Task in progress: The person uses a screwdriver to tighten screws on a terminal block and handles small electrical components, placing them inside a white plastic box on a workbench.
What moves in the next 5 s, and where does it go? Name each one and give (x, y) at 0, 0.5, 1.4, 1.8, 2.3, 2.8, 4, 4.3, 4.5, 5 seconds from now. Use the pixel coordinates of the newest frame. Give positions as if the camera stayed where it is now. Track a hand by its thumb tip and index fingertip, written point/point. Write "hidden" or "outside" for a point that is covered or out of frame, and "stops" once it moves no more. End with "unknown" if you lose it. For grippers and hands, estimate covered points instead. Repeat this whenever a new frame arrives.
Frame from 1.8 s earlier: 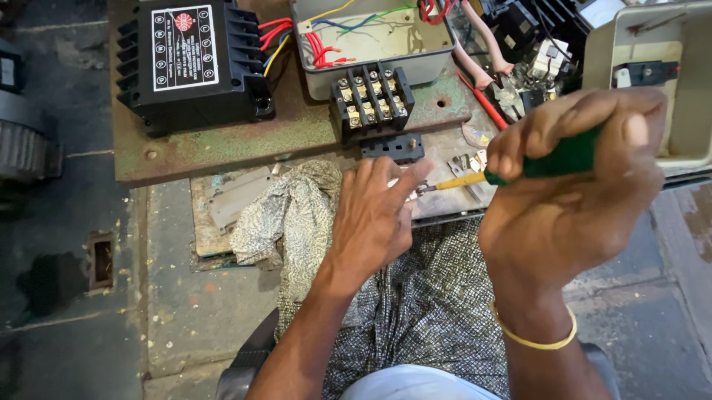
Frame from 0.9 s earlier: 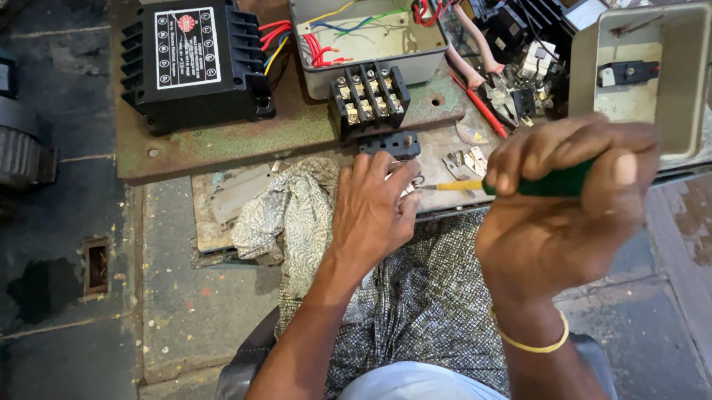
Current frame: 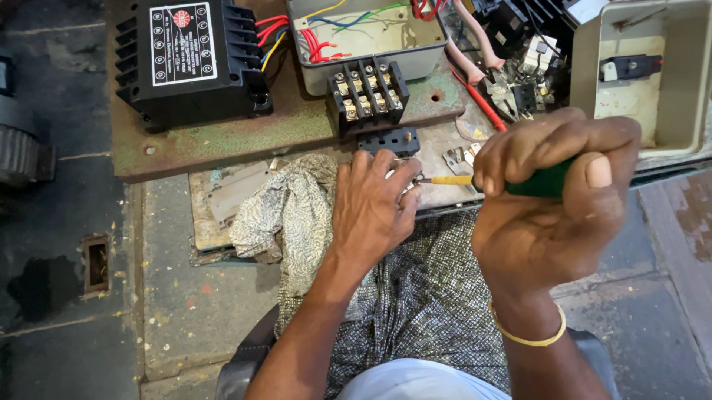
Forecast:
green-handled screwdriver with yellow shaft: (489, 181) (488, 157) (447, 165) (472, 164) (464, 162) (466, 147) (504, 124) (496, 142) (492, 132) (492, 132)
white square coil with wire leads: (403, 180) (403, 176) (405, 171) (408, 179) (406, 178) (405, 178) (406, 188) (407, 189) (412, 201) (459, 289)
left hand: (415, 194)/(414, 166) (419, 195)/(417, 169) (425, 188)/(421, 175) (407, 188)/(414, 168) (413, 189)/(409, 169) (407, 191)/(407, 166) (406, 208)/(400, 174) (396, 207)/(394, 162) (388, 220)/(410, 173) (432, 314)/(486, 264)
right hand: (606, 161)/(552, 169) (600, 114)/(547, 144) (511, 105)/(490, 145) (590, 111)/(534, 149) (565, 100)/(522, 134) (547, 59)/(507, 121) (480, 75)/(487, 64) (485, 84)/(498, 53) (487, 141)/(484, 119) (502, 281)/(484, 255)

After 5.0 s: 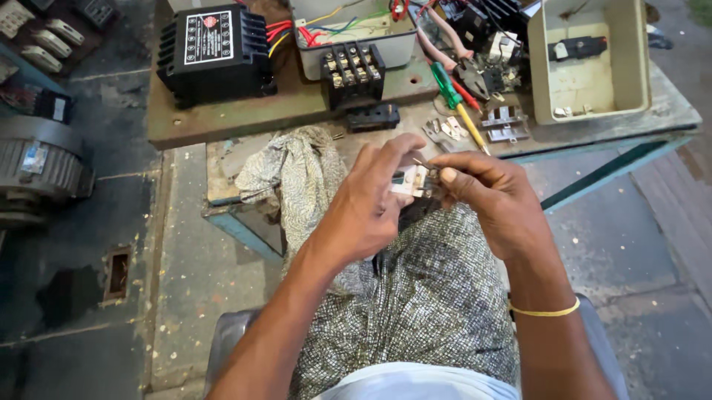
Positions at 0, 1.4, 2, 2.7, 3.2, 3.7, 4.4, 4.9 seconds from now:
white square coil with wire leads: (411, 181) (442, 225) (436, 237) (438, 238) (443, 241) (450, 245) (454, 248) (453, 252)
left hand: (391, 199)/(418, 139) (439, 211)/(449, 190) (416, 205)/(442, 220) (425, 199)/(444, 219) (439, 201)/(445, 219) (452, 208)/(455, 221) (456, 211)/(459, 222) (454, 214)/(455, 225)
right hand: (445, 178)/(433, 165) (464, 241)/(471, 233) (455, 247)/(463, 230) (503, 243)/(484, 223) (457, 252)/(463, 242) (467, 257)/(476, 253) (472, 262)/(478, 258) (480, 271)/(493, 258)

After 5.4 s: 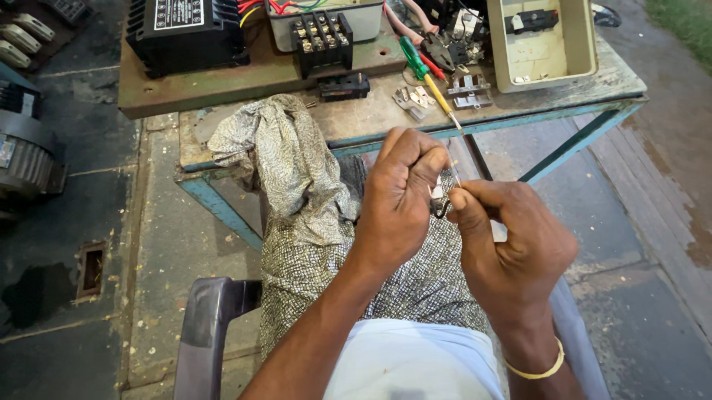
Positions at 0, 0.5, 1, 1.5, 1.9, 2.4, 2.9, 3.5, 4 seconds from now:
white square coil with wire leads: (437, 188) (439, 190) (436, 187) (425, 178) (414, 160) (420, 162) (418, 163) (416, 161) (425, 166)
left hand: (441, 152)/(440, 163) (445, 157)/(443, 167) (440, 149)/(442, 165) (431, 152)/(437, 158) (439, 161)/(434, 128) (435, 167)/(434, 125) (435, 165)/(432, 126) (424, 167)/(418, 118) (434, 176)/(436, 127)
right hand: (453, 189)/(462, 187) (456, 190)/(469, 194) (476, 184)/(479, 189) (440, 200)/(449, 185) (452, 198)/(472, 171) (440, 187)/(452, 180) (455, 185)/(460, 180) (442, 194)/(457, 175) (452, 184)/(460, 178)

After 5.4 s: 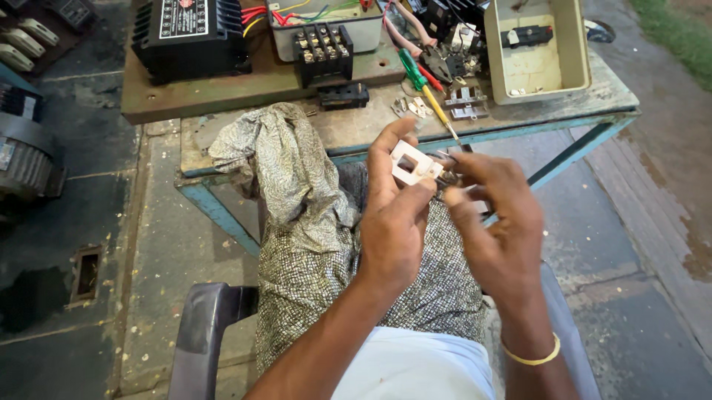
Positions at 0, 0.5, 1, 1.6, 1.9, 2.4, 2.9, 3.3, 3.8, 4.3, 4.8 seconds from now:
green-handled screwdriver with yellow shaft: (428, 92) (428, 92) (428, 92) (428, 92) (428, 92) (418, 82) (426, 63) (405, 102) (417, 105) (442, 94) (420, 108)
white square coil with wire leads: (415, 166) (414, 158) (390, 154) (368, 110) (370, 104) (362, 104) (362, 104) (362, 104) (372, 100) (379, 95) (385, 95)
checked cloth rag: (279, 162) (279, 162) (279, 162) (279, 162) (279, 162) (279, 162) (279, 162) (293, 176) (290, 176) (266, 157) (266, 157)
left hand: (428, 183)/(406, 124) (422, 178)/(408, 123) (393, 166)/(379, 144) (361, 120)/(346, 99) (358, 111)/(355, 85) (337, 70)/(306, 20) (317, 82)/(312, 60) (307, 123)/(305, 91) (286, 122)/(292, 103) (341, 117)/(349, 92) (378, 109)/(377, 84)
right hand: (458, 185)/(461, 155) (436, 186)/(452, 150) (413, 162)/(418, 134) (375, 120)/(389, 99) (378, 106)/(394, 83) (411, 66)/(419, 57) (409, 53)/(415, 36) (365, 111)/(368, 81) (383, 107)/(384, 86) (399, 85)/(407, 68) (392, 103)/(399, 90)

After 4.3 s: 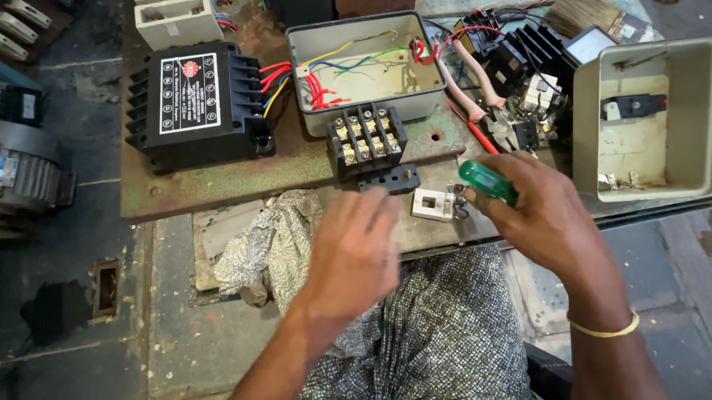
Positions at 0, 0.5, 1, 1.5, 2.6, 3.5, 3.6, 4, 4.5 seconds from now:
green-handled screwdriver with yellow shaft: (521, 201) (484, 206) (621, 176) (645, 175) (591, 211) (686, 193) (669, 207) (583, 236) (607, 231)
white square coil with wire leads: (434, 204) (439, 203) (582, 151) (602, 150) (604, 165) stops
grey contact carrier with metal tabs: (545, 184) (545, 184) (545, 184) (545, 184) (555, 177) (630, 158) (631, 153) (624, 151) (624, 151)
grey contact carrier with metal tabs: (549, 204) (549, 204) (549, 204) (549, 204) (549, 204) (549, 204) (549, 204) (552, 201) (577, 194)
left hand: (382, 240)/(395, 209) (430, 218)/(431, 183) (550, 182)/(570, 136) (516, 171)/(538, 146) (551, 189)/(561, 169) (624, 142)/(620, 144) (627, 142)/(635, 140) (535, 210)/(542, 190) (554, 196)/(565, 180)
right hand: (465, 199)/(475, 163) (451, 215)/(461, 192) (585, 167)/(607, 148) (610, 165)/(647, 155) (574, 202)/(600, 159) (668, 170)/(688, 155) (654, 180)/(672, 172) (567, 226)/(574, 186) (600, 223)/(600, 187)

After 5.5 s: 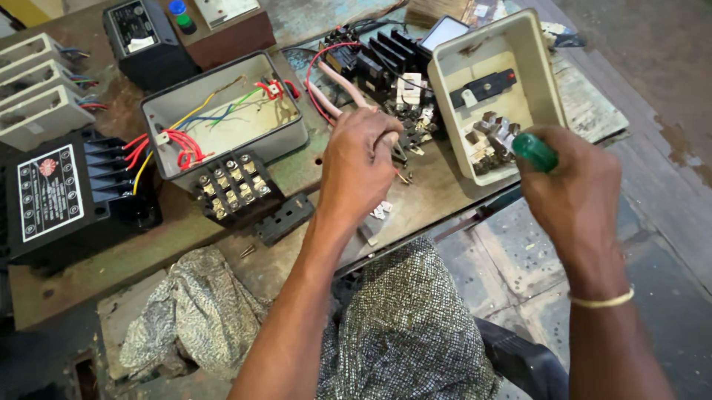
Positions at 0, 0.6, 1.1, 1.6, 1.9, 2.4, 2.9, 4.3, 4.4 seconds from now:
green-handled screwdriver with yellow shaft: (551, 164) (461, 201) (439, 209) (406, 193) stops
bunch of small metal contacts: (378, 210) (378, 210) (378, 210) (378, 210) (378, 210) (366, 203) (365, 205) (537, 111) hidden
left hand: (391, 135)/(397, 130) (381, 234)/(368, 198) (370, 245)/(348, 213) (362, 243)/(350, 224) (355, 241)/(344, 237) (351, 238)/(338, 229) (353, 237)/(338, 219) (516, 132)/(518, 106) (525, 116)/(526, 105)
right hand: (520, 153)/(524, 135) (439, 202)/(448, 179) (410, 199)/(415, 175) (384, 190)/(384, 170) (375, 210)/(380, 196) (368, 211)/(375, 197) (366, 211)/(371, 204) (536, 115)/(546, 111) (532, 116)/(541, 109)

